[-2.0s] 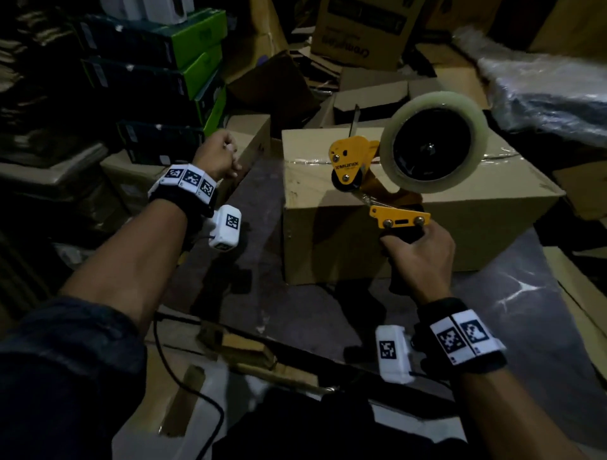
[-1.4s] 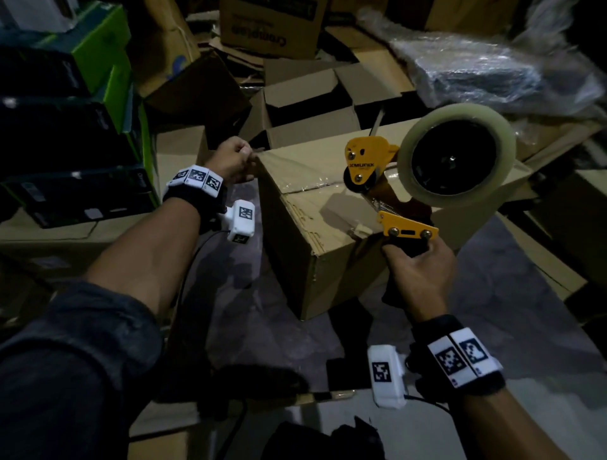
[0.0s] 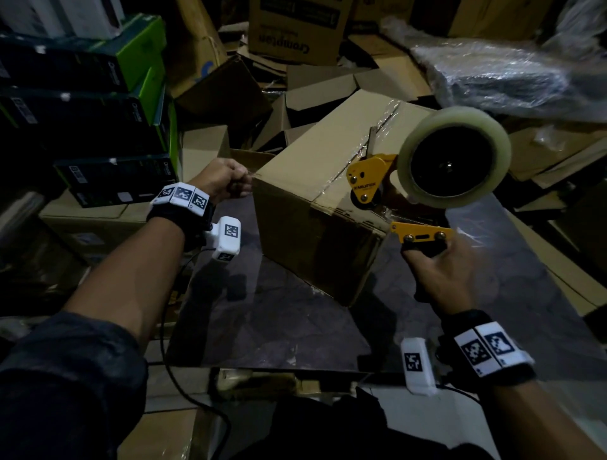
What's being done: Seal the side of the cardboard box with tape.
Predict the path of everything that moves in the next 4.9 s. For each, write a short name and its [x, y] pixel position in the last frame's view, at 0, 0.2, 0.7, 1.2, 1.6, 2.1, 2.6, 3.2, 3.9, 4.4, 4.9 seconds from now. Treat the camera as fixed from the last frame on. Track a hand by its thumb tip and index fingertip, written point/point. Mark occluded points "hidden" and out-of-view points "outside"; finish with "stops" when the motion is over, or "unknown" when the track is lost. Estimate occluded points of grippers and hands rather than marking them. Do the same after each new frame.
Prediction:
brown cardboard box with taped seam: [337, 190] [337, 190] [337, 190] [346, 193] [353, 194] [357, 192] [378, 191] stops
yellow tape dispenser with clear tape roll: [422, 188] [419, 189] [419, 197] [411, 196] [410, 197] [412, 194] [463, 211] [463, 224] [456, 244] [454, 244] [451, 242]
left hand: [241, 173]/[244, 175] [245, 177]/[249, 178] [246, 178]/[243, 170] [264, 168]/[264, 194] [261, 169]/[264, 192] [260, 170]/[263, 195] [266, 168]/[274, 193] [267, 169]/[278, 190] [293, 171]/[279, 159] [376, 229]/[355, 196] [316, 185]/[277, 189]
right hand: [404, 244]/[415, 246] [404, 246]/[414, 248] [404, 252]/[411, 248] [409, 252]/[418, 248] [420, 252]/[424, 240] [423, 247]/[428, 239] [472, 268]/[472, 262] [468, 283]/[469, 276] [438, 295]/[437, 298] [424, 299]/[432, 294] [424, 296]/[432, 290]

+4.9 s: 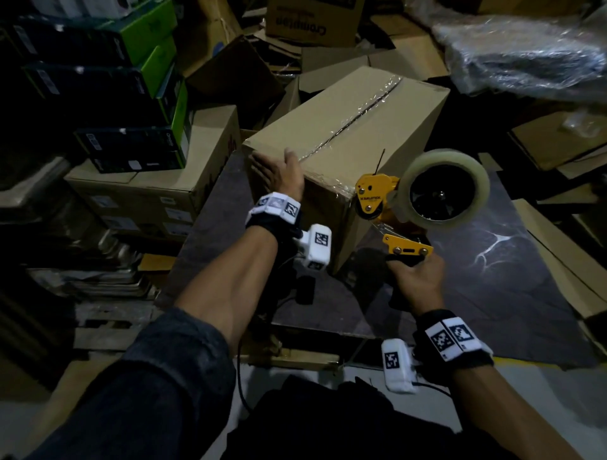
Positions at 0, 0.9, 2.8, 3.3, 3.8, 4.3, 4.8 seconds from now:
brown cardboard box with taped seam: [343, 156] [340, 156] hidden [352, 152] [357, 148] [353, 149] [355, 155]
yellow tape dispenser with clear tape roll: [415, 211] [403, 208] [373, 185] [381, 196] [400, 204] [389, 201] [403, 270]
right hand: [386, 262]/[393, 256] [372, 258]/[382, 254] [372, 239]/[379, 232] [387, 250]/[398, 250] [405, 259]/[415, 258] [388, 249]/[403, 258] [391, 307]/[403, 320]

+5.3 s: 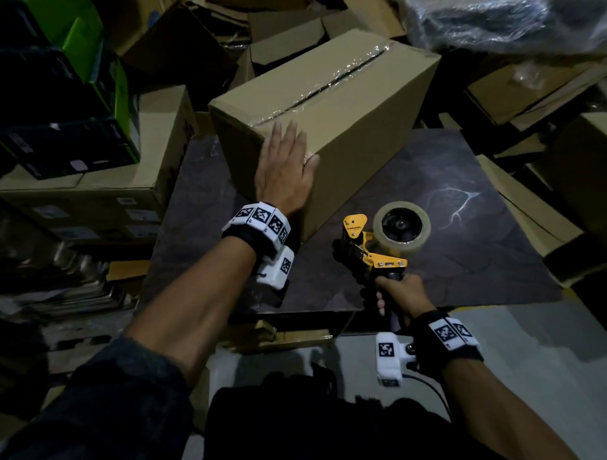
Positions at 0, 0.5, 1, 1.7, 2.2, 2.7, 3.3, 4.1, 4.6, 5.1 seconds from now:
brown cardboard box with taped seam: [322, 125] [322, 125] [322, 125] [308, 123] [330, 121] [346, 117] [323, 127] [287, 146] [341, 133] [375, 133]
yellow tape dispenser with clear tape roll: [384, 244] [388, 247] [389, 253] [412, 243] [463, 204] [469, 201] [481, 190] stops
left hand: [316, 155]/[303, 127] [318, 160]/[301, 138] [302, 168]/[305, 136] [306, 163]/[300, 142] [299, 158]/[293, 146] [351, 152]/[335, 122] [351, 154]/[340, 121] [298, 162]/[272, 147] [337, 129]/[292, 124] [373, 154]/[329, 152]
right hand: [379, 288]/[382, 291] [375, 285]/[376, 287] [371, 285]/[371, 289] [385, 271]/[386, 273] [443, 225]/[447, 228] [453, 220]/[459, 229] [452, 145]/[461, 145] [409, 103]/[410, 104] [433, 144]/[431, 134] [462, 123]/[459, 119]

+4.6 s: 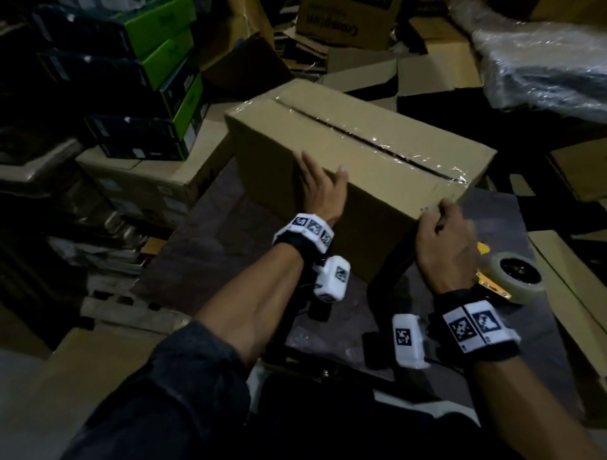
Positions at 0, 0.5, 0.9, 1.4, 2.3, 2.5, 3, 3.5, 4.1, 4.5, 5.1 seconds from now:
brown cardboard box with taped seam: [353, 175] [388, 183] [402, 182] [384, 194] [358, 196] stops
yellow tape dispenser with clear tape roll: [505, 279] [505, 279] [505, 279] [505, 279] [493, 283] [486, 280] [486, 275] [506, 251] [502, 241] [488, 245] [497, 245]
left hand: [344, 171]/[305, 157] [370, 205]/[333, 191] [366, 203]/[334, 194] [336, 207]/[325, 202] [365, 260]/[338, 213] [377, 265]/[351, 217] [427, 307]/[429, 313] [459, 264]/[481, 309] [485, 286]/[501, 296] [486, 297]/[505, 310] [463, 292]/[482, 309]
right hand: [435, 210]/[442, 198] [480, 194]/[483, 189] [493, 190]/[517, 187] [466, 209]/[496, 208] [489, 323]/[497, 336] [469, 307]/[474, 313] [481, 300]/[482, 303] [511, 332]/[520, 325] [513, 319]/[523, 324] [508, 324]/[516, 321] [516, 323]/[523, 321]

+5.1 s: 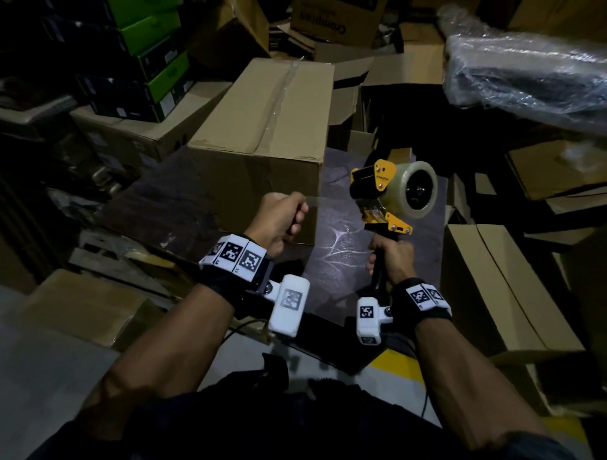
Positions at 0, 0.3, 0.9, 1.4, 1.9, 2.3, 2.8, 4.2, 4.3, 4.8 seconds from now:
yellow tape dispenser with clear tape roll: [391, 201] [392, 177] [321, 122] [269, 113] [266, 122] [268, 125] [267, 122] [397, 129] [395, 135] [381, 154]
left hand: [303, 201]/[307, 209] [274, 179]/[279, 195] [197, 133]/[203, 159] [179, 137]/[178, 157] [191, 149]/[188, 167] [186, 153]/[192, 151] [202, 135]/[215, 149] [194, 135]/[200, 149] [197, 135]/[204, 147] [195, 130]/[210, 144]
right hand: [371, 249]/[376, 248] [372, 228]/[374, 229] [312, 178]/[321, 181] [277, 159]/[289, 153] [271, 159]/[285, 157] [273, 162]/[289, 161] [275, 162]/[288, 156] [397, 179]/[403, 182] [396, 186]/[400, 187] [383, 197]/[387, 199]

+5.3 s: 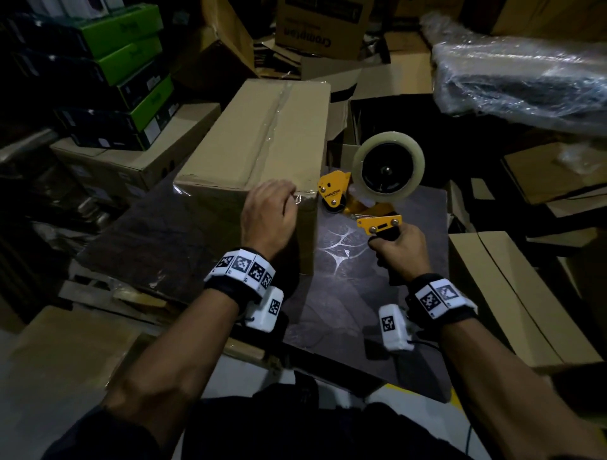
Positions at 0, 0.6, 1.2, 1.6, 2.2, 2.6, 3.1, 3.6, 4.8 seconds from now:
yellow tape dispenser with clear tape roll: [373, 192] [375, 213] [350, 233] [371, 269] [372, 275] [353, 262] stops
left hand: [289, 195]/[293, 189] [277, 196]/[276, 190] [273, 194]/[274, 185] [299, 200]/[280, 195] [303, 227]/[277, 189] [272, 202]/[278, 186] [255, 202]/[259, 181] [251, 200]/[258, 177] [173, 186]/[181, 165]
right hand: [372, 241]/[375, 245] [378, 266]/[384, 268] [379, 269]/[394, 267] [373, 310]/[378, 316] [359, 307]/[374, 317] [343, 258]/[360, 252] [284, 207]/[291, 188] [277, 203]/[284, 189] [232, 188]/[269, 182]

